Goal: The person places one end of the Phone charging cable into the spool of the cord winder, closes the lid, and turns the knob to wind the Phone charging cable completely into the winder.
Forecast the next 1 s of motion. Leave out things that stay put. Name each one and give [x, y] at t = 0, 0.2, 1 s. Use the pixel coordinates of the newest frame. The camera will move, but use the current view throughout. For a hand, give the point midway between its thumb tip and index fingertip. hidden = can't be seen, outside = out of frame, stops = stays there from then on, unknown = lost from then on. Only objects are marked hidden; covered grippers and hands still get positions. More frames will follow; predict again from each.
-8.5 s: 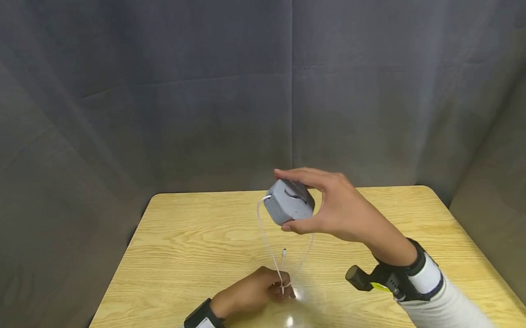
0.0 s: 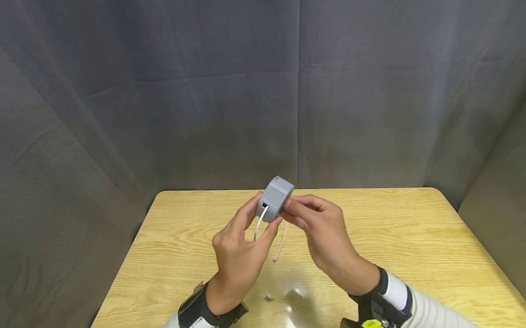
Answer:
right hand: [284, 199] [283, 200] [283, 215]

